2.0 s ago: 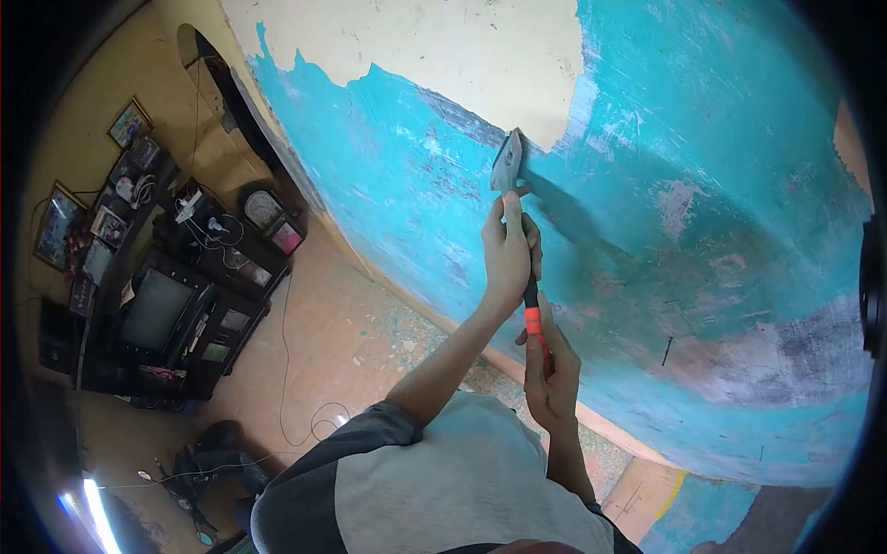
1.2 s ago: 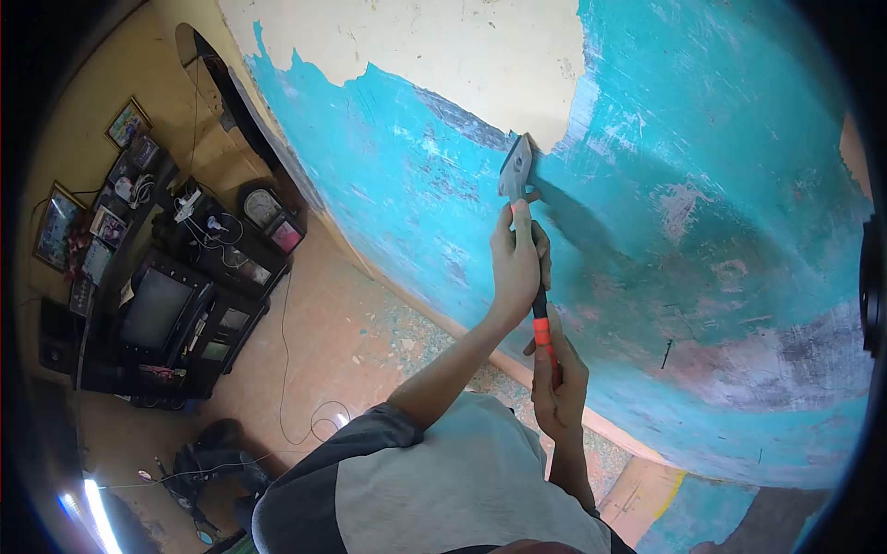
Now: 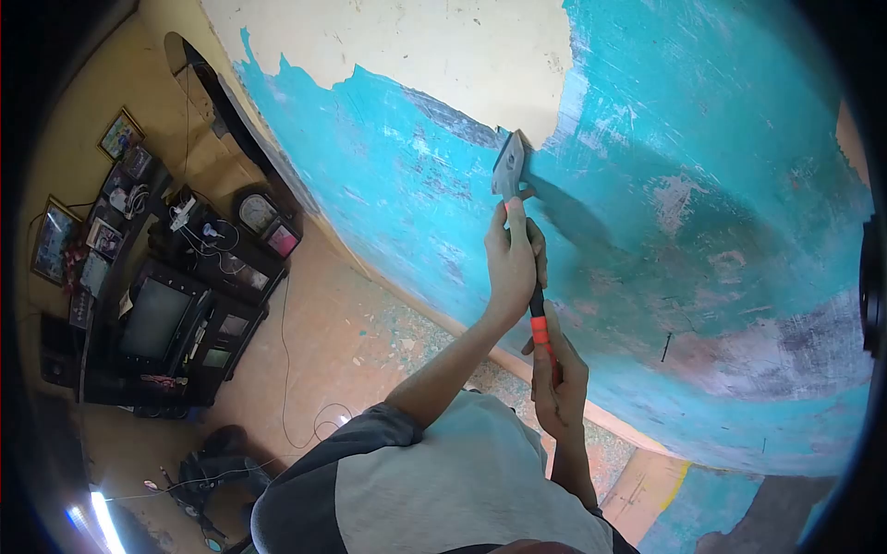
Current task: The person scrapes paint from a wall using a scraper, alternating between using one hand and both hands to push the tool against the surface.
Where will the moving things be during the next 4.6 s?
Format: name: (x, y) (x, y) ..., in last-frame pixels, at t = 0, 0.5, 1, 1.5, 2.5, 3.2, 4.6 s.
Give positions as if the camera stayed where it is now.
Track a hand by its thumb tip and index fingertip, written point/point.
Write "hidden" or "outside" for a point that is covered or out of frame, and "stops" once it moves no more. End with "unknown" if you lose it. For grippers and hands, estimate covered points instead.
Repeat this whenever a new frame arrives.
paint scraper with orange and black handle: (534, 281) (534, 283) (533, 285) (531, 281) (524, 273) (510, 265) (518, 267)
left hand: (516, 200)/(535, 201) (518, 201)/(536, 203) (518, 200)/(535, 199) (514, 196)/(534, 197) (502, 188)/(521, 189) stops
right hand: (540, 348)/(547, 307) (542, 351)/(550, 305) (538, 349)/(547, 305) (537, 345)/(545, 301) (529, 336)/(536, 292) (522, 330)/(526, 284) (526, 336)/(533, 290)

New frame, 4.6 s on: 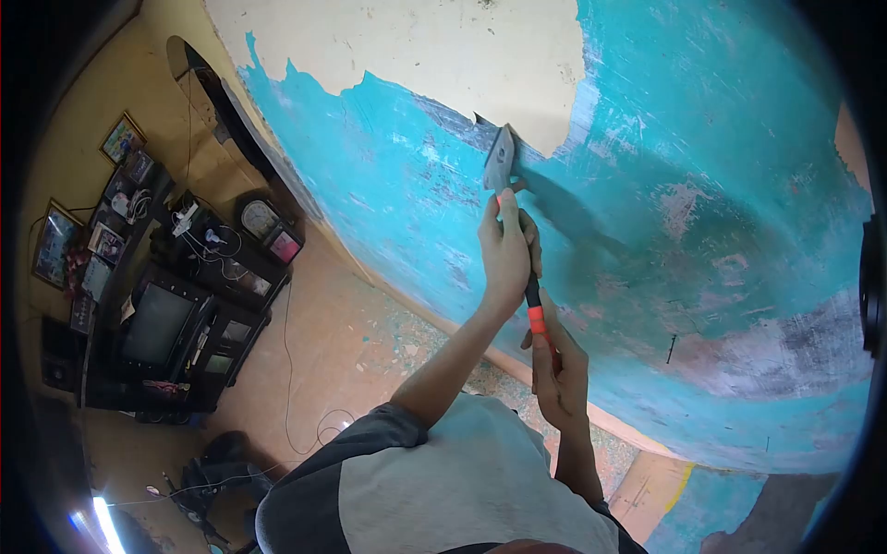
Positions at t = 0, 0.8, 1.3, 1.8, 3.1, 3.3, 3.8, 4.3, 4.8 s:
paint scraper with orange and black handle: (529, 273) (523, 270) (524, 270) (525, 271) (501, 250) (511, 258) (503, 255) (492, 247) (488, 243)
left hand: (508, 191)/(529, 193) (504, 188)/(521, 193) (504, 190)/(523, 193) (506, 189)/(524, 193) (476, 168)/(499, 172) (488, 175)/(511, 179) (476, 170)/(497, 174) (464, 163)/(488, 167) (463, 160)/(487, 166)
right hand: (538, 340)/(544, 295) (534, 337)/(537, 294) (532, 337)/(538, 294) (534, 339)/(538, 295) (516, 313)/(520, 267) (522, 323)/(527, 277) (513, 317)/(516, 274) (505, 308)/(506, 266) (502, 307)/(503, 264)

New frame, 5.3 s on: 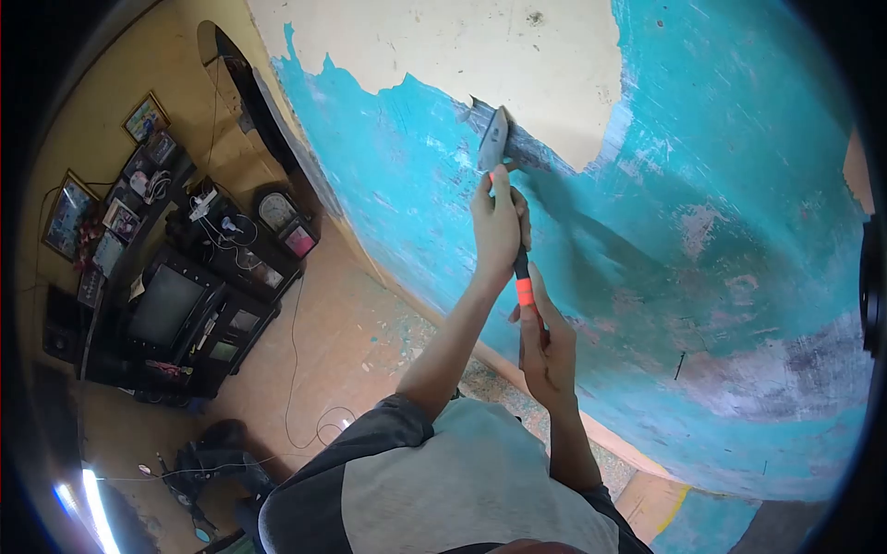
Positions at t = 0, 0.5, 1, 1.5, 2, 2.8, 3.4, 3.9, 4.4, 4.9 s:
paint scraper with orange and black handle: (518, 249) (509, 241) (508, 238) (491, 227) (487, 230) (465, 205) (488, 219) (491, 218) (494, 221) (486, 218)
left hand: (501, 166)/(521, 174) (490, 160)/(510, 166) (487, 155)/(507, 163) (472, 147)/(491, 160) (470, 152)/(491, 161) (443, 127)/(467, 136) (465, 139)/(489, 148) stops
right hand: (526, 311)/(529, 271) (519, 302)/(526, 259) (516, 298)/(522, 256) (500, 288)/(504, 247) (495, 290)/(501, 249) (475, 261)/(480, 222) (499, 279)/(503, 235) (502, 280)/(508, 234) (502, 280)/(505, 240) (496, 277)/(501, 235)

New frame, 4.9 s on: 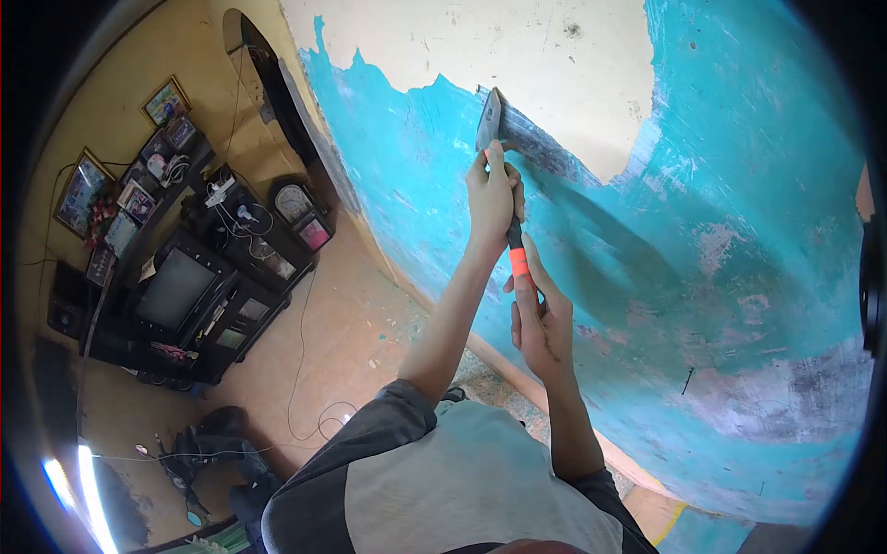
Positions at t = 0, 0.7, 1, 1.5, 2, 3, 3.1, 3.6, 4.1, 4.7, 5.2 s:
paint scraper with orange and black handle: (513, 223) (498, 207) (488, 199) (478, 185) (469, 186) (477, 201) (478, 201) (465, 186) (459, 179) (466, 189) (472, 175)
left hand: (494, 143)/(516, 154) (479, 131)/(500, 139) (471, 122)/(493, 133) (456, 109)/(479, 121) (451, 112)/(475, 123) (466, 121)/(489, 136) (465, 122)/(490, 138) (453, 111)/(477, 124) (447, 105)/(471, 120) (454, 113)/(478, 128) (445, 101)/(473, 117)
right hand: (520, 282)/(526, 241) (506, 265)/(512, 225) (496, 256)/(504, 216) (488, 239)/(493, 201) (476, 238)/(483, 200) (481, 256)/(489, 215) (482, 257)/(490, 217) (470, 243)/(479, 204) (463, 235)/(472, 193) (469, 242)/(477, 201) (483, 226)/(487, 188)

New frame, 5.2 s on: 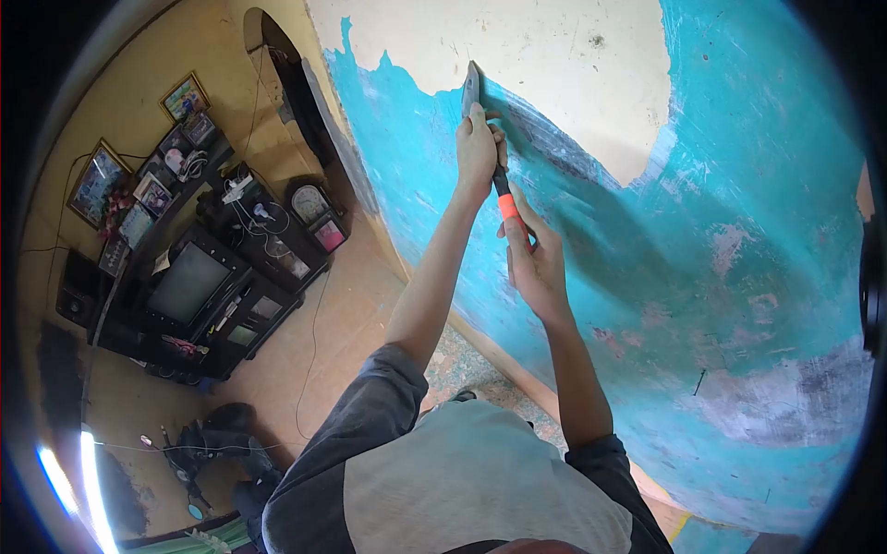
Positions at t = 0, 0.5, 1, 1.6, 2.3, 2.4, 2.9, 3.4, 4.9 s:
paint scraper with orange and black handle: (499, 175) (518, 189) (601, 340) (753, 412) hidden hidden hidden hidden hidden
left hand: (474, 103)/(500, 120) (478, 122)/(503, 135) (611, 291)/(616, 296) (790, 393)/(786, 388) unknown
right hand: (510, 224)/(513, 187) (541, 238)/(538, 201) (585, 390)/(596, 368) (713, 455)/(724, 428) unknown

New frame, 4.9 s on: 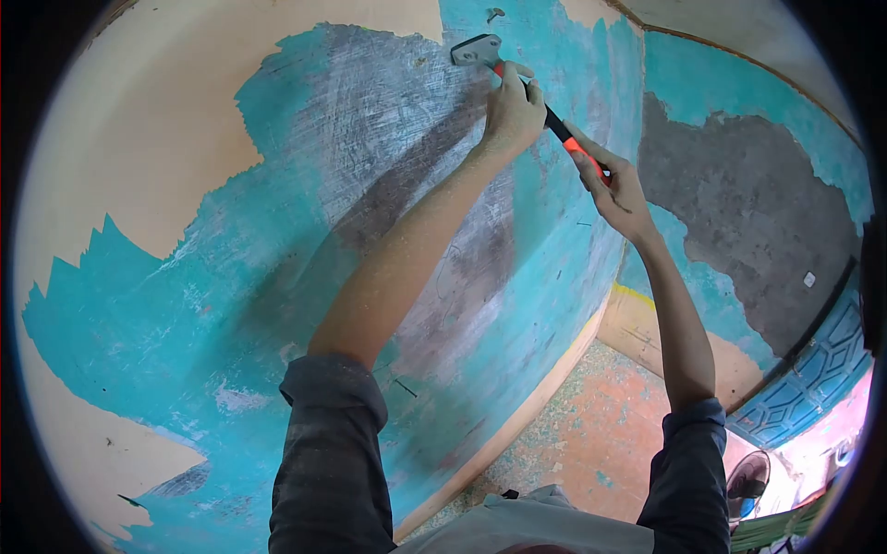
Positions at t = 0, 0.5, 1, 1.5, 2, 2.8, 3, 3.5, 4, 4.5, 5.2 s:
paint scraper with orange and black handle: (541, 107) (526, 102) (410, 137) (331, 160) (352, 179) (315, 191) (302, 199) (314, 178) (346, 156) (345, 88) (327, 143)
left hand: (535, 85)/(524, 71) (523, 76)/(516, 64) (402, 86)/(406, 73) (324, 92)/(331, 81) (345, 115)/(346, 100) (299, 287)/(324, 271) (312, 254)/(343, 246) (344, 220)/(364, 222) (387, 192)/(409, 193) (365, 119)/(382, 128) (347, 193)/(350, 198)
right hand: (577, 156)/(568, 130) (564, 155)/(555, 126) (448, 232)/(443, 177) (356, 271)/(353, 203) (403, 295)/(392, 222) (288, 176)/(293, 151) (264, 122)/(286, 131) (261, 106)/(274, 115) (274, 77)/(293, 87) (285, 40)/(298, 33) (271, 64)/(296, 85)

